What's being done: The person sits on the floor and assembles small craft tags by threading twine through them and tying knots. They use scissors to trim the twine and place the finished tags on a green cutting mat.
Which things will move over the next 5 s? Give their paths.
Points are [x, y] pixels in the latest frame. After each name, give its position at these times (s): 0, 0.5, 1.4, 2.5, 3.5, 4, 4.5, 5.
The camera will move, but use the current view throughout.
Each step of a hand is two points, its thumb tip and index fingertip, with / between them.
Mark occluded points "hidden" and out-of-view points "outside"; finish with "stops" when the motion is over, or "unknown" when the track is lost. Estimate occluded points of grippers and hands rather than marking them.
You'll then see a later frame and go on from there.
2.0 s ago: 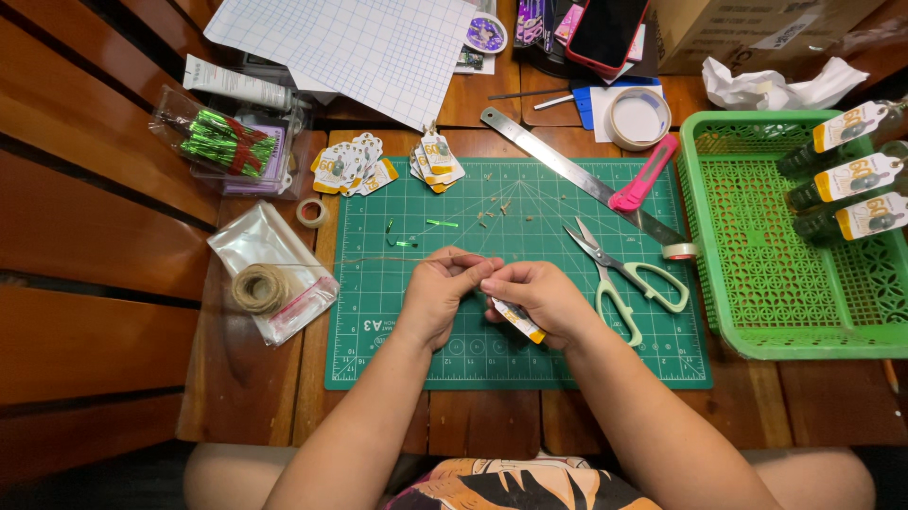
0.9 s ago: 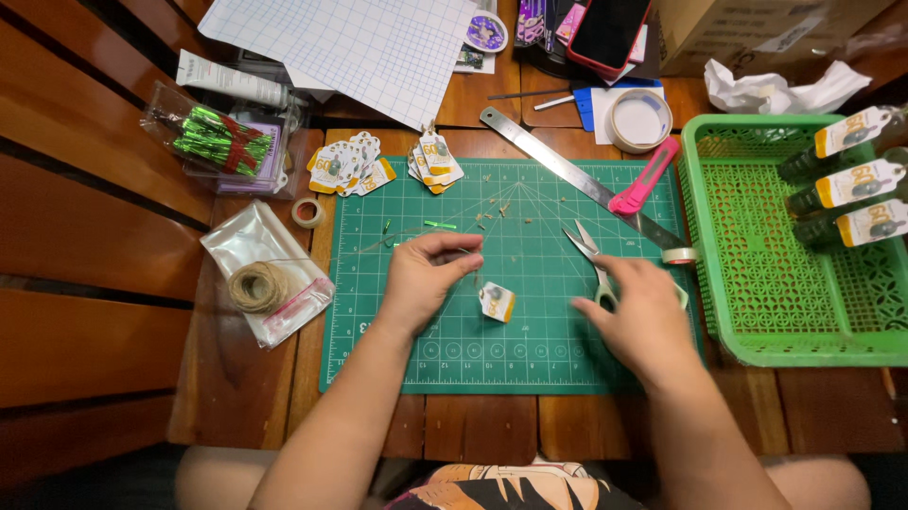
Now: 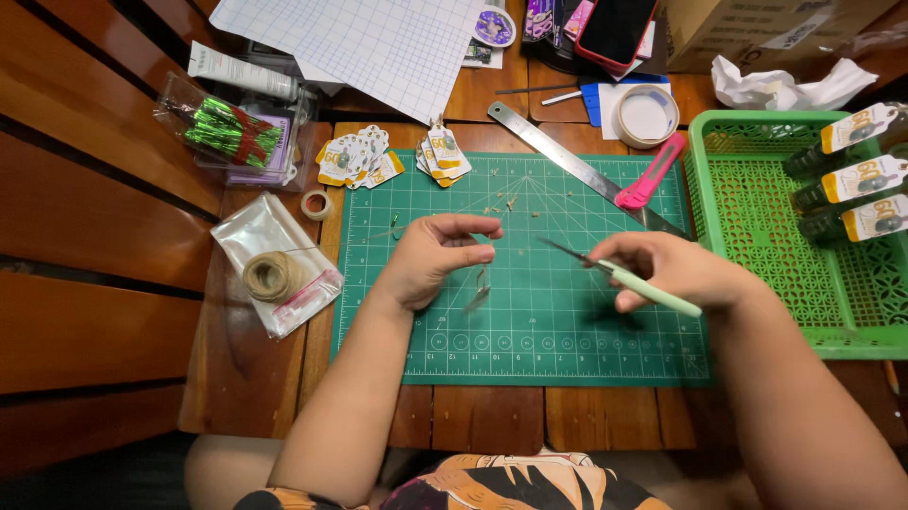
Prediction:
scissors with pale green handles: [607, 266] [560, 268] [539, 258] [617, 279] stops
white and yellow paper tag: [477, 299] [466, 293] [469, 291] hidden [535, 232] [533, 271] [569, 249] hidden
short piece of jute twine: hidden hidden hidden hidden [545, 208] [545, 227] [556, 225] [540, 212]
left hand: [493, 257]/[497, 228] [477, 258]/[485, 222] [480, 253]/[487, 224] [326, 281]/[304, 246] [568, 250]/[527, 185] [544, 243]/[548, 214] [563, 252]/[565, 231] [543, 220]/[555, 198]
right hand: [611, 309]/[589, 264] [580, 309]/[541, 270] [547, 299]/[512, 259] [619, 311]/[629, 266] [543, 219]/[547, 217] [546, 215]/[555, 205] [549, 218]/[552, 212] [542, 211]/[548, 204]

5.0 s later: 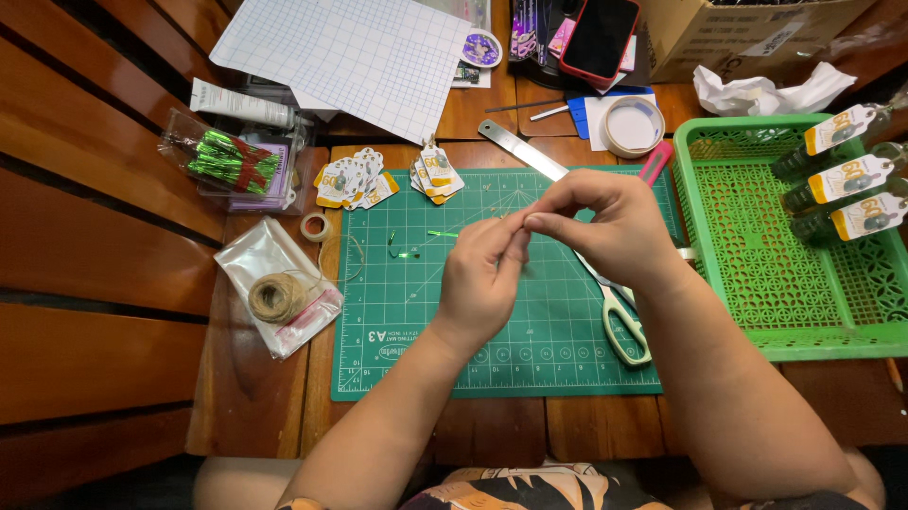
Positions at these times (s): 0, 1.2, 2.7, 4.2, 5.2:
white and yellow paper tag: hidden [518, 262] [558, 301] [559, 222] [479, 192]
short piece of jute twine: [525, 224] [548, 234] [571, 257] [533, 228] [505, 216]
left hand: [529, 231]/[539, 209] [535, 247]/[542, 235] [566, 275]/[568, 268] [537, 218]/[529, 216] [501, 209]/[496, 210]
right hand: [527, 222]/[532, 215] [551, 234]/[559, 226] [585, 261]/[586, 248] [531, 229]/[534, 237] [507, 218]/[508, 222]

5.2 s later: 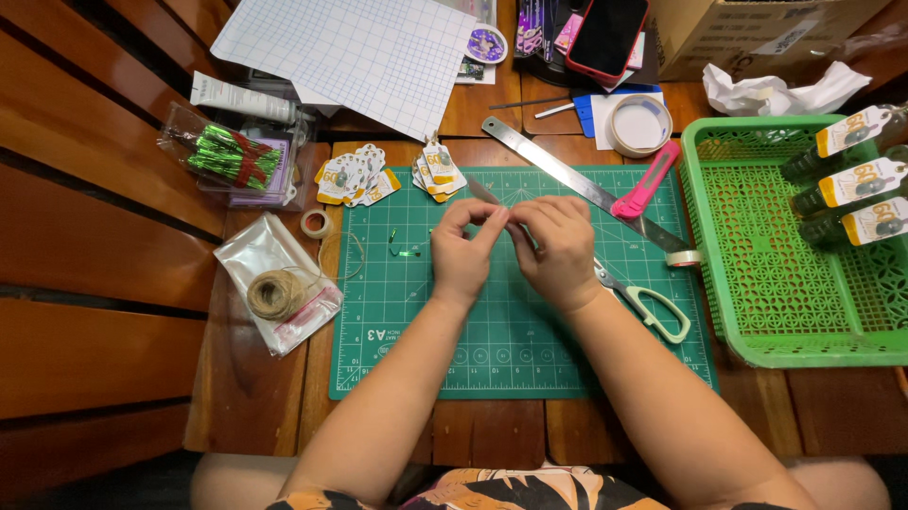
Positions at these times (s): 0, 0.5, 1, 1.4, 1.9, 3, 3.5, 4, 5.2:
white and yellow paper tag: [482, 191] [499, 225] [516, 262] [508, 262] [510, 278] [503, 278] [520, 277] [516, 289] [512, 297]
short piece of jute twine: [508, 215] [509, 231] [520, 234] [509, 235] [509, 243] [507, 232] [513, 235] [518, 246] [512, 254]
left hand: [505, 208]/[499, 210] [507, 232]/[502, 229] [518, 242]/[510, 241] [512, 241]/[506, 241] [506, 247]/[505, 239] [509, 240]/[503, 224] [519, 244]/[511, 234] [517, 257]/[514, 254] [519, 267]/[517, 263]
right hand: [510, 218]/[511, 222] [516, 231]/[515, 234] [528, 232]/[525, 229] [516, 236]/[517, 235] [512, 245]/[519, 249] [511, 230]/[508, 233] [518, 223]/[515, 231] [523, 216]/[521, 224] [512, 250]/[509, 248]

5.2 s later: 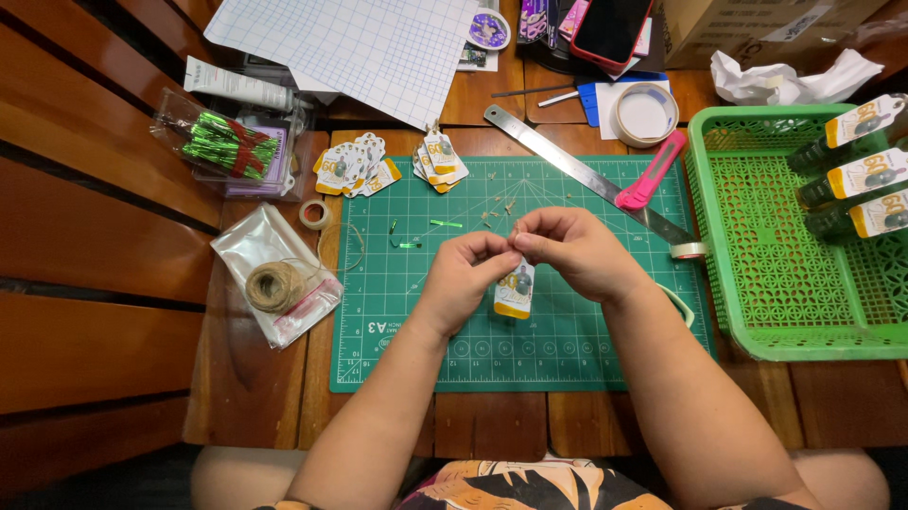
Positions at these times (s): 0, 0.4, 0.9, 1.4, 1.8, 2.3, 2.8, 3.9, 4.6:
white and yellow paper tag: [515, 289] [503, 294] [523, 273] [503, 285] [495, 268] [489, 267] [498, 256] [502, 280] [513, 262]
right hand: [515, 241]/[512, 238] [516, 237]/[512, 232] [519, 223]/[517, 223] [518, 226]/[520, 227] [530, 212]/[525, 210] [517, 255]/[513, 242] [520, 244]/[523, 230] [524, 239]/[522, 230] [516, 240]/[515, 237]

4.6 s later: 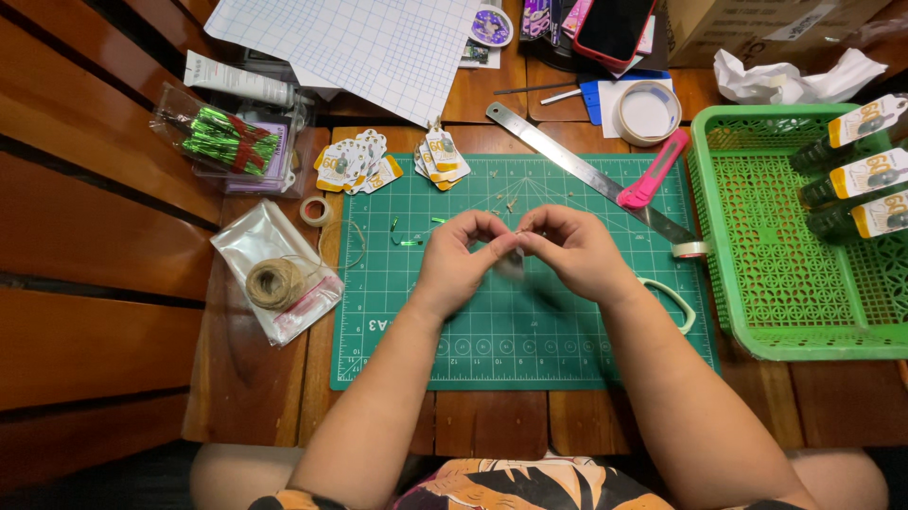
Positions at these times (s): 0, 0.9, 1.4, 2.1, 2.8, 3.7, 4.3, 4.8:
scissors with pale green handles: [650, 285] [650, 285] [650, 285] [650, 285] [611, 277] [586, 269] [552, 253] [558, 255]
white and yellow paper tag: [514, 261] [508, 267] [505, 270] [495, 262] [491, 256] [476, 256] stops
short piece of jute twine: [515, 235] [505, 244] [515, 236] [522, 234] [507, 210] [495, 205] [484, 222] [484, 221]
left hand: [522, 240]/[513, 238] [497, 234]/[502, 235] [504, 229]/[505, 225] [515, 253]/[512, 230] [506, 218]/[506, 214] [487, 203]/[493, 206] [491, 211]/[493, 213] [494, 213]/[493, 215]
right hand: [516, 238]/[515, 235] [509, 249]/[513, 248] [514, 252]/[521, 218] [531, 215]/[523, 216] [592, 262]/[590, 239] [566, 300]/[569, 255] [528, 272]/[527, 255] [528, 274]/[526, 255]

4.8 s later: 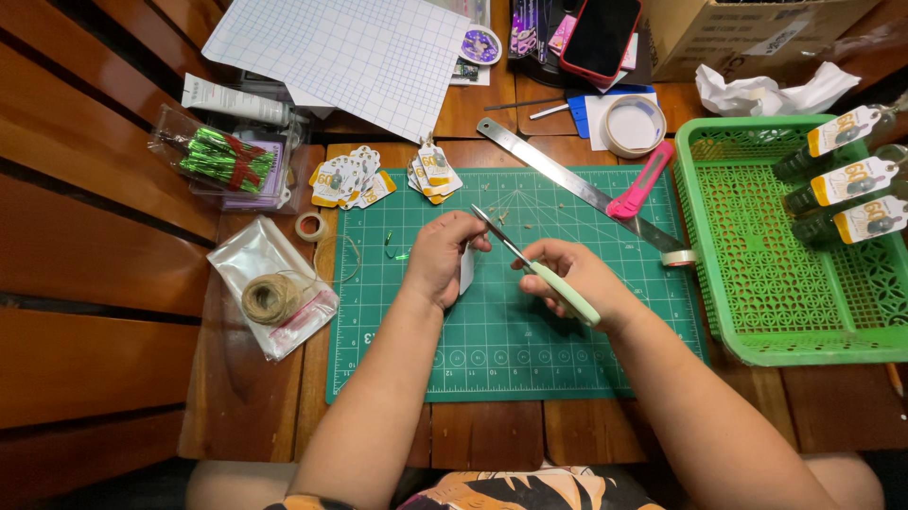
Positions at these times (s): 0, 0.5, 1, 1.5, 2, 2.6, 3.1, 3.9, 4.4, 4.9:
scissors with pale green handles: [538, 268] [545, 264] [535, 269] [535, 267] [539, 270] [541, 268] [574, 280] [588, 276] [582, 279] [591, 283]
white and yellow paper tag: [465, 269] [459, 264] [418, 165] [433, 168] stops
short piece of jute twine: [475, 234] [471, 233] [454, 199] [440, 169] [427, 142] stops
left hand: [484, 226]/[484, 228] [481, 219]/[479, 221] [418, 142]/[408, 140] [421, 130]/[415, 133] [377, 239]/[370, 232] [500, 235]/[496, 233] [491, 219]/[490, 217] [325, 243]/[319, 225] [348, 253]/[353, 252] [421, 279]/[425, 256]
right hand: [518, 285]/[516, 267] [527, 284]/[532, 262] [534, 308]/[544, 263] [535, 303]/[544, 258] [544, 301]/[550, 257] [553, 302]/[549, 255] [575, 319]/[585, 274] [585, 310]/[610, 271] [575, 293]/[588, 259] [461, 305]/[442, 282]

